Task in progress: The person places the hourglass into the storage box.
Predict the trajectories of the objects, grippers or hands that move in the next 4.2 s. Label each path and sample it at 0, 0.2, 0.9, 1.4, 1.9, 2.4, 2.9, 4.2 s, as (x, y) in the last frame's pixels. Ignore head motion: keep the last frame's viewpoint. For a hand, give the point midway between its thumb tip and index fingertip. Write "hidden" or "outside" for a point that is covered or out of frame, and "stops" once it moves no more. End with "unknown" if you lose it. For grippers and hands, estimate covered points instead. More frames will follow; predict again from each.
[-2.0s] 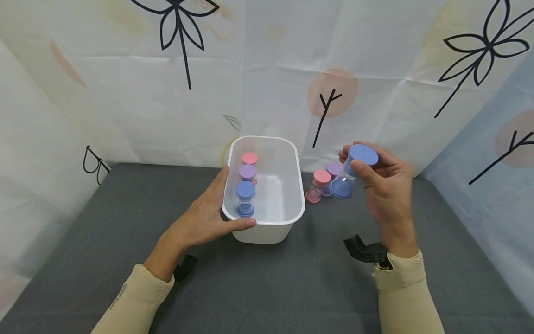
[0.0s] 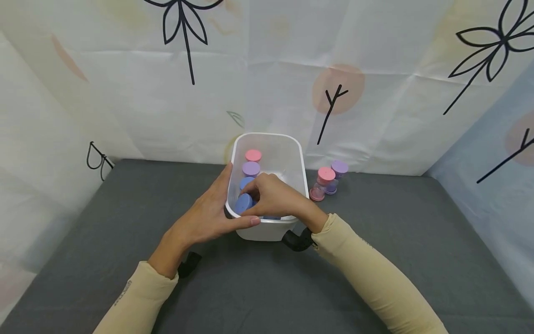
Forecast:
right hand: (239, 214) (240, 214) (240, 213) (239, 209) (238, 203) (252, 188) (284, 181) (327, 178)

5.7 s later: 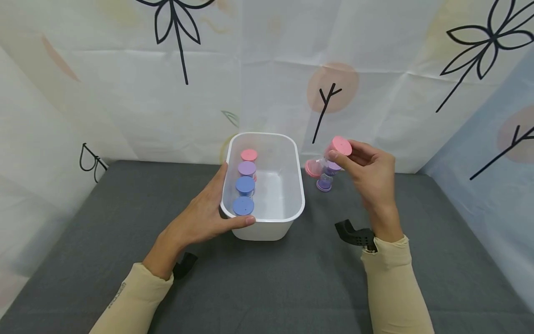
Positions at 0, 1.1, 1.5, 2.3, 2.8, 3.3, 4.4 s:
pink hourglass: (327, 158) (312, 156) (295, 149) (276, 148) (271, 158) (270, 162) (265, 169)
right hand: (335, 148) (324, 143) (299, 134) (275, 135) (268, 148) (264, 155) (263, 165)

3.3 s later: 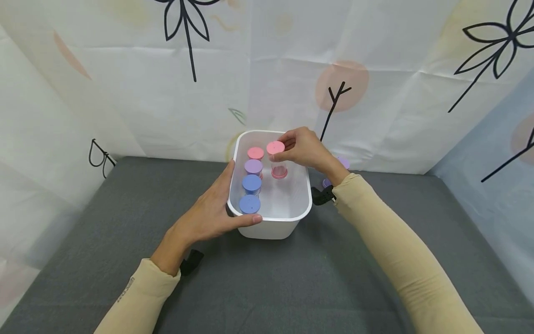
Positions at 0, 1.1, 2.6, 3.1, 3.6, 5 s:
pink hourglass: (278, 161) (272, 168) (270, 174) stops
right hand: (271, 153) (270, 163) (285, 153) (318, 155) (345, 149) (337, 164)

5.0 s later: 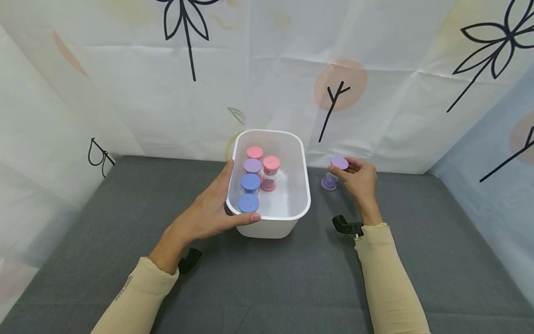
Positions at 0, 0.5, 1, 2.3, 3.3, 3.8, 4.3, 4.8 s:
purple hourglass: (334, 173) (335, 174) (341, 155) (284, 173) (273, 185) stops
right hand: (336, 163) (336, 161) (349, 142) (289, 160) (269, 180) stops

